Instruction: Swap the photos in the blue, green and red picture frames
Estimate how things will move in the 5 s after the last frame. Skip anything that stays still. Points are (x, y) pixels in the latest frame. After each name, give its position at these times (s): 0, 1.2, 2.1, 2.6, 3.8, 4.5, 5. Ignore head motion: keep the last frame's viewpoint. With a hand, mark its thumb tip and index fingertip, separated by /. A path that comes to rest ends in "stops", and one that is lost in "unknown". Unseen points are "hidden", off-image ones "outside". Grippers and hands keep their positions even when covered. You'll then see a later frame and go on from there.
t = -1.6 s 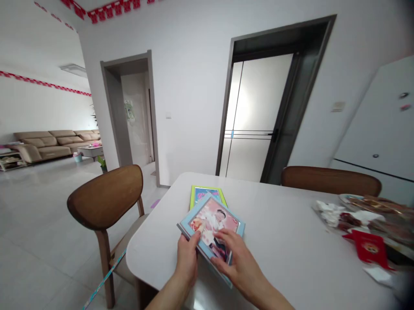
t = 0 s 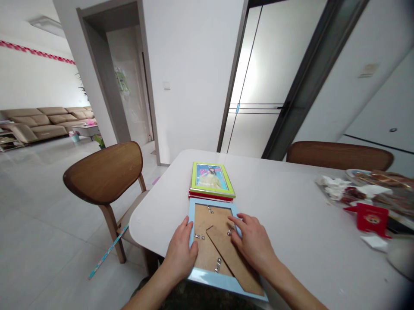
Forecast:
light blue picture frame: (220, 245) (218, 243) (221, 253) (224, 243) (233, 244) stops
brown backing board with stand: (219, 243) (217, 241) (214, 230) (165, 231) stops
pink portrait photo with cream back: hidden hidden hidden (224, 242) (188, 233) (201, 210) (238, 241)
left hand: (193, 242)/(192, 221) (192, 244)/(192, 222) (198, 224)/(198, 219) (150, 223)/(149, 217) (173, 252)/(171, 237) (191, 231)/(192, 214) (215, 282)/(218, 249)
right hand: (233, 229)/(227, 218) (211, 211)/(210, 211) (218, 231)/(214, 220) (248, 236)/(245, 219) (253, 230)/(253, 220) (218, 216)/(216, 208) (249, 225)/(247, 213)

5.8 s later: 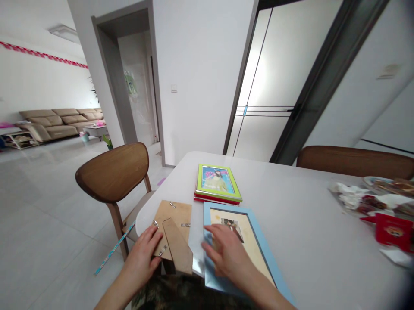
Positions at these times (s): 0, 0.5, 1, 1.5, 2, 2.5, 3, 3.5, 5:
brown backing board with stand: (171, 231) (175, 225) (239, 246) (238, 245) (233, 243) (233, 243) (233, 243) (233, 243) (230, 248)
left hand: (155, 256)/(164, 235) (167, 244)/(168, 233) (235, 284)/(238, 267) (229, 298)/(228, 276) (228, 295)/(225, 272) (228, 296)/(225, 275) (224, 296)/(222, 275) (223, 295)/(221, 272) (222, 306)/(222, 278)
right hand: (206, 243)/(203, 228) (193, 243)/(186, 228) (268, 281)/(259, 262) (260, 252)/(252, 239) (253, 239)/(248, 240) (224, 239)/(218, 237) (225, 243)/(219, 243) (233, 268)/(229, 273) (234, 206)/(234, 212)

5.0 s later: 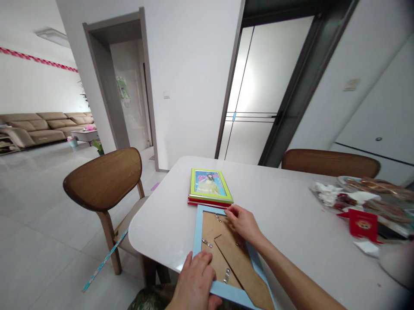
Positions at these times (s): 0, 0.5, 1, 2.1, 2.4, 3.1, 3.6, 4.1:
light blue picture frame: (224, 253) (286, 246) (307, 244) (302, 249) stops
brown backing board with stand: (224, 251) (277, 243) hidden hidden hidden hidden hidden hidden
lime green picture frame: (210, 185) (210, 185) (210, 185) (208, 212) (226, 253) (220, 255) stops
photo of woman in yellow dress: (210, 184) (210, 184) (210, 184) (209, 211) hidden hidden hidden hidden
left hand: outside/(217, 282) (273, 292)/(253, 258) (278, 261)/(279, 238) (205, 228)/(200, 216) outside/(249, 276) outside/(212, 287) outside/(211, 287) (212, 308)/(211, 288)
right hand: (226, 210)/(227, 215) (262, 243)/(251, 246) (323, 237)/(326, 234) (213, 245)/(210, 230) (262, 229)/(249, 215) (233, 265)/(223, 257) (213, 266)/(210, 262) (205, 231)/(204, 230)

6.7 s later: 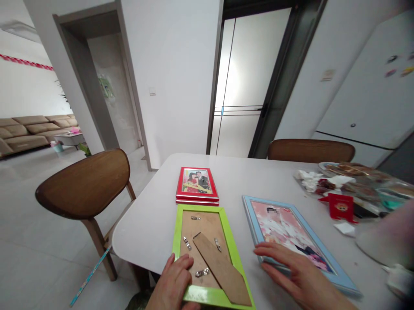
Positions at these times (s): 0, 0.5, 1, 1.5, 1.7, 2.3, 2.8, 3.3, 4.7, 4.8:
brown backing board with stand: (207, 248) (207, 248) (204, 246) (172, 241) (149, 243) (140, 245) stops
photo of woman in yellow dress: hidden hidden hidden (211, 246) (211, 246) (209, 241) (171, 242) (171, 244) (214, 249) (214, 247)
left hand: (195, 304)/(194, 284) (194, 308)/(195, 289) (199, 305)/(199, 279) (162, 239)/(156, 227) (138, 242)/(135, 228) (219, 286)/(222, 246) (153, 260)/(151, 240) (169, 287)/(180, 253) (195, 297)/(198, 268) (178, 294)/(183, 259)
right hand: (253, 260)/(243, 252) (221, 248)/(216, 245) (217, 264)/(211, 241) (218, 243)/(216, 231) (233, 240)/(231, 221) (226, 234)/(233, 211) (235, 237)/(233, 224) unknown

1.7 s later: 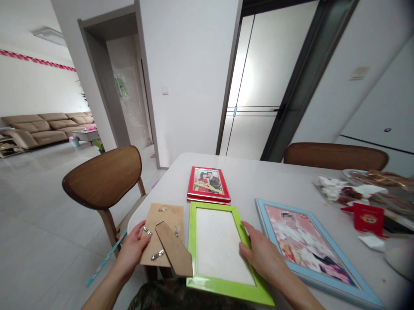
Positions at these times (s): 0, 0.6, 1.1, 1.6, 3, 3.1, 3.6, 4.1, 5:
brown backing board with stand: (163, 235) (158, 234) (158, 234) (158, 234) (158, 234) (158, 234) (159, 229) (226, 242) (225, 243)
photo of woman in yellow dress: (221, 245) (222, 239) (184, 237) (183, 238) (226, 247) (225, 245) (225, 245) hidden hidden
left hand: (152, 233)/(149, 220) (232, 282)/(236, 244) (167, 251)/(165, 232) (182, 278)/(192, 247) (207, 290)/(210, 263) (190, 285)/(196, 253) (148, 250)/(158, 237) (224, 279)/(232, 266) (218, 299)/(218, 276)
right hand: (245, 241)/(243, 222) (240, 234)/(246, 212) (247, 238)/(244, 225) unknown

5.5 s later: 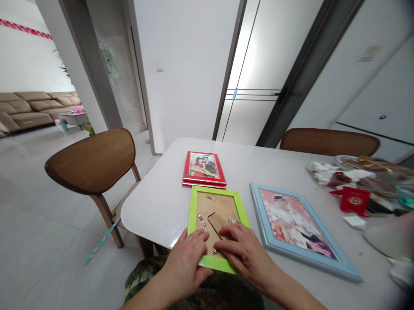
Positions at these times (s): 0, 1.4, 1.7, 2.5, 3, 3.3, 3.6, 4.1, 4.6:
lime green picture frame: (220, 226) (218, 229) (217, 230) (300, 215) (297, 220) stops
red picture frame with couple photo: (204, 166) (204, 166) (204, 166) (204, 166) (204, 166) (212, 176) (215, 192) (207, 227) (209, 226)
left hand: (209, 275)/(210, 255) (207, 279)/(209, 253) (207, 277)/(208, 254) (275, 232)/(266, 206) (213, 185)/(217, 175) (217, 194)/(220, 187) (217, 229)/(209, 198) (179, 237)/(176, 212) (181, 233)/(184, 211)
right hand: (228, 251)/(217, 251) (210, 192)/(210, 194) (229, 188)/(227, 193) (318, 210)/(311, 206) (282, 202)/(277, 194) (234, 193)/(227, 186) (223, 225)/(221, 197) (191, 269)/(179, 251) (226, 219)/(220, 219)

